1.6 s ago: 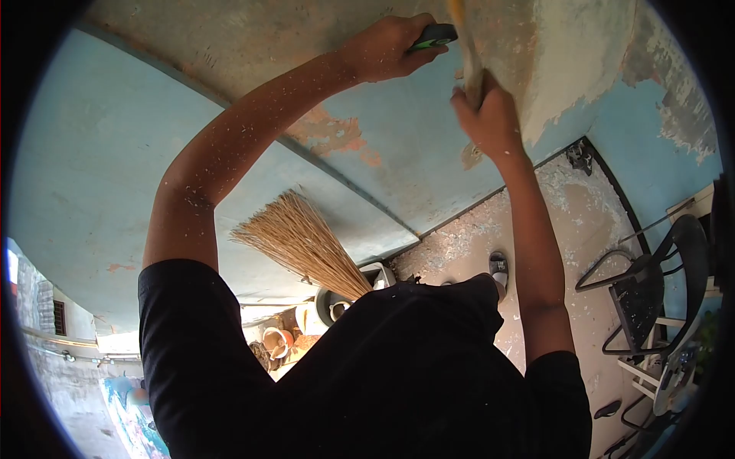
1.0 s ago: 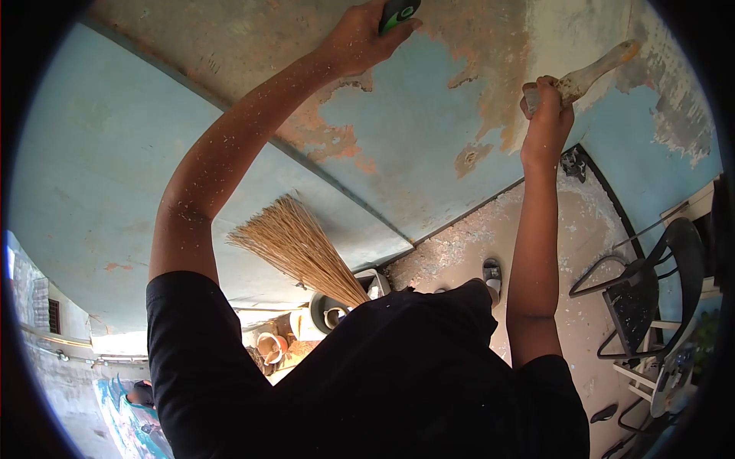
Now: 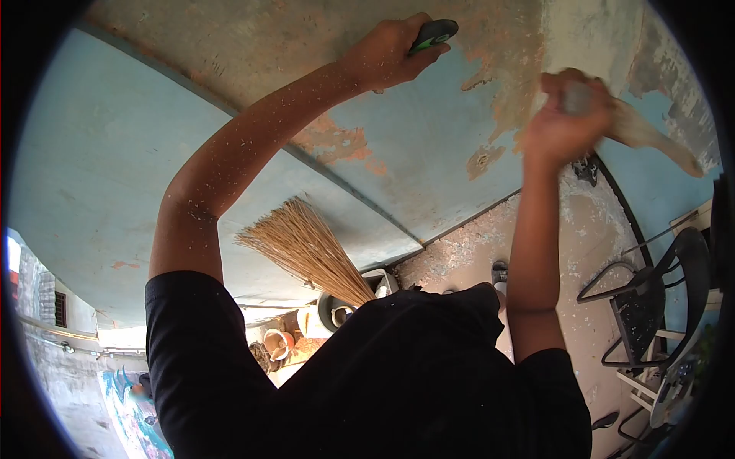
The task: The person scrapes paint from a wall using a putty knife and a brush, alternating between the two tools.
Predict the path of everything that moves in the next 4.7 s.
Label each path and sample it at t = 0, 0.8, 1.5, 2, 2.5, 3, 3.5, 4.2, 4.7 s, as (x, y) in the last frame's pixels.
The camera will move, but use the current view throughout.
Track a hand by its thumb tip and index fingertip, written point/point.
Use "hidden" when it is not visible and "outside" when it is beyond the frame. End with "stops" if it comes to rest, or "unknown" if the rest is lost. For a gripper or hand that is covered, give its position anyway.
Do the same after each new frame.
putty knife with green and black handle: (427, 36) (404, 34) (551, 227) (575, 271) (576, 287) (576, 230) (495, 186) (411, 22) (364, 72)
paintbrush with pale handle: (628, 126) (621, 124) (569, 297) (634, 315) (642, 296) hidden hidden hidden hidden
left hand: (443, 53)/(434, 39) (425, 49)/(415, 34) (557, 225)/(553, 212) (573, 264)/(565, 264) (573, 292)/(572, 299) (597, 250)/(584, 247) (527, 186)/(513, 189) (489, 142)/(492, 143) (448, 186)/(452, 187)
right hand: (559, 72)/(554, 67) (578, 94)/(568, 93) (559, 305)/(545, 310) (628, 310)/(616, 321) (618, 308)/(610, 316) (600, 231)/(588, 228) (552, 206)/(515, 179) outside/(414, 9) (390, 112)/(393, 83)

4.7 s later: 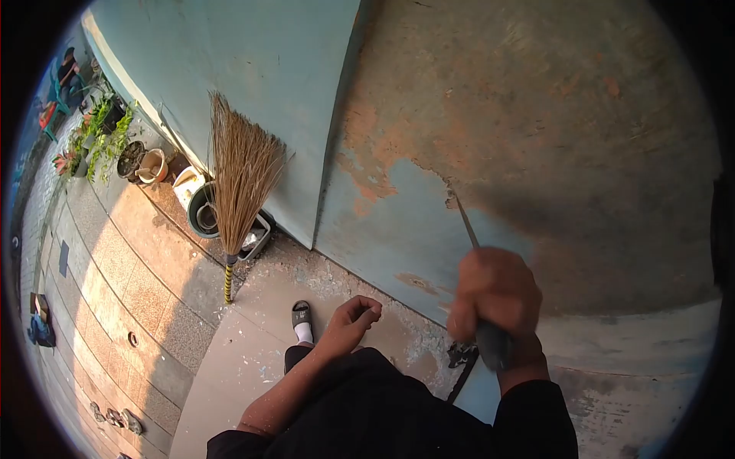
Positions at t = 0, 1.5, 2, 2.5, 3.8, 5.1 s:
putty knife with green and black handle: (480, 270) (442, 242) (472, 256) (448, 261) (428, 249) (407, 239)
left hand: (378, 311)/(379, 310) (364, 293)/(365, 294) (372, 290)/(375, 290) (368, 283)/(368, 283) (360, 286)/(360, 287) (353, 298)/(354, 297)
right hand: (432, 327)/(471, 328) (428, 220)/(450, 249) (421, 270)/(451, 280) (409, 292)/(441, 300) (386, 271)/(407, 276) (366, 238)/(390, 257)

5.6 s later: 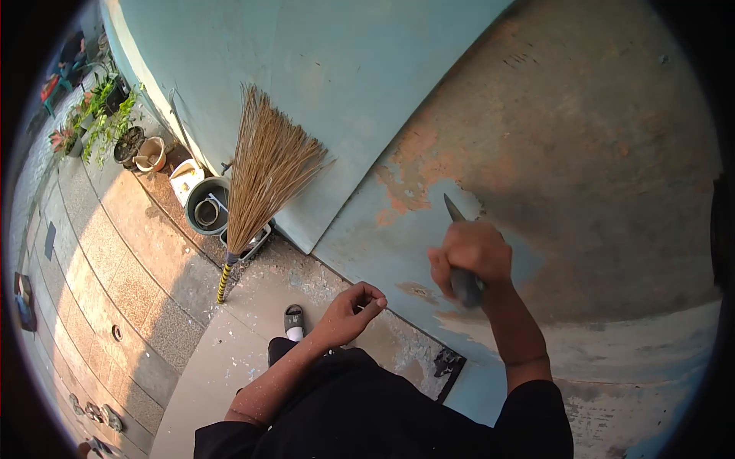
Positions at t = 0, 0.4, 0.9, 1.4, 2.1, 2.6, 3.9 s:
putty knife with green and black handle: (462, 247) (471, 221) (494, 239) (490, 241) (458, 216) (428, 290) (394, 239)
left hand: (383, 295)/(381, 293) (380, 295)/(377, 295) (379, 287)/(377, 286) (379, 285)/(378, 283) (379, 282)/(375, 279) (390, 268)/(400, 271) (368, 266)/(368, 266)
right hand: (427, 247)/(448, 260) (442, 218)/(463, 236) (456, 248)/(482, 261) (448, 234)/(473, 251) (433, 213)/(455, 218) (462, 293)/(450, 281) (361, 265)/(380, 265)

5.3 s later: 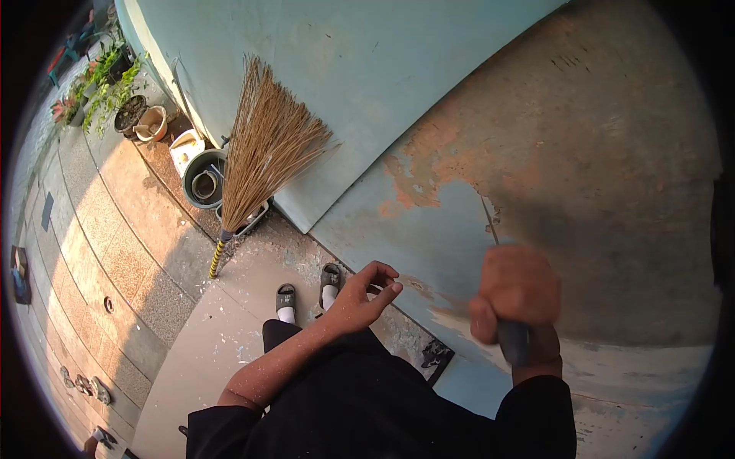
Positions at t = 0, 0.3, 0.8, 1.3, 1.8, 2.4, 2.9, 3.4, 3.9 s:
putty knife with green and black handle: (503, 273) (504, 251) (504, 266) (540, 323) (505, 277) (497, 242) (407, 312) (539, 254) (543, 229)
left hand: (398, 285)/(394, 276) (407, 293)/(403, 282) (405, 289)/(399, 279) (410, 289)/(405, 280) (405, 290)/(399, 280) (403, 287)/(398, 275) (399, 336)/(409, 312) (578, 246)/(535, 255) (571, 199)/(550, 212)
right hand: (463, 294)/(488, 309) (469, 287)/(497, 296) (460, 307)/(488, 315) (485, 304)/(514, 311) (457, 293)/(481, 305) (452, 256)/(480, 260) (385, 325)/(381, 284) (458, 324)/(451, 296) (536, 318)/(528, 324)

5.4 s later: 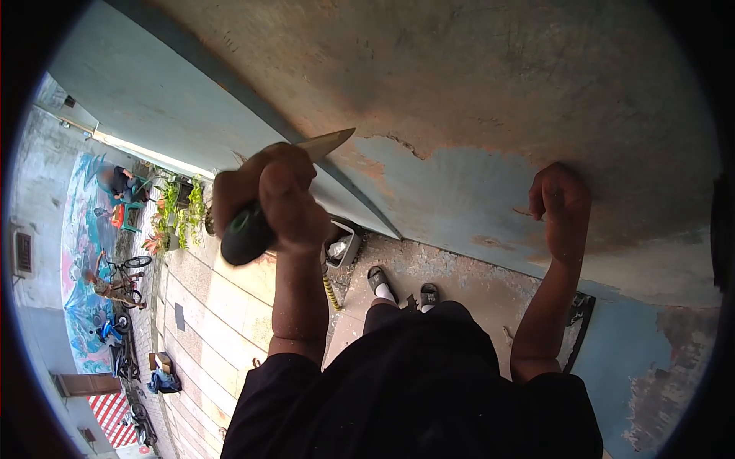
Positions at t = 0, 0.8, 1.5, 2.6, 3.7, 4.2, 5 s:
putty knife with green and black handle: (285, 184) (308, 177) (302, 185) (328, 162) (345, 161) (338, 189) (310, 220)
left hand: (271, 167)/(275, 182) (303, 156)/(307, 175) (300, 166)/(311, 177) (324, 125)/(325, 146) (356, 135)/(350, 156) (344, 158)/(335, 178) (305, 198)/(295, 206)

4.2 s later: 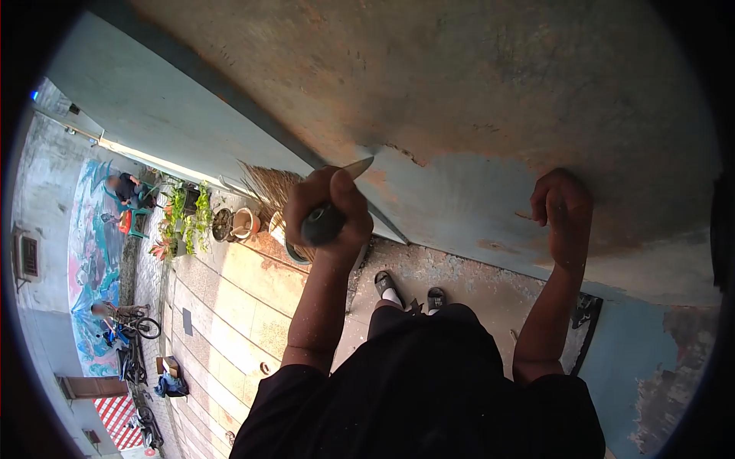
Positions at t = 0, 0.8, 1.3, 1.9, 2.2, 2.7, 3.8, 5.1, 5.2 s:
putty knife with green and black handle: (335, 201) (303, 236) (303, 236) (332, 210) (335, 215) (333, 178) (292, 244) (399, 250) (391, 242)
left hand: (340, 170)/(332, 190) (297, 216)/(289, 222) (292, 221)/(306, 235) (337, 181)/(335, 200) (340, 187)/(335, 201) (348, 143)/(341, 165) (289, 256)/(283, 259) (416, 289)/(387, 225) (407, 264)/(370, 214)

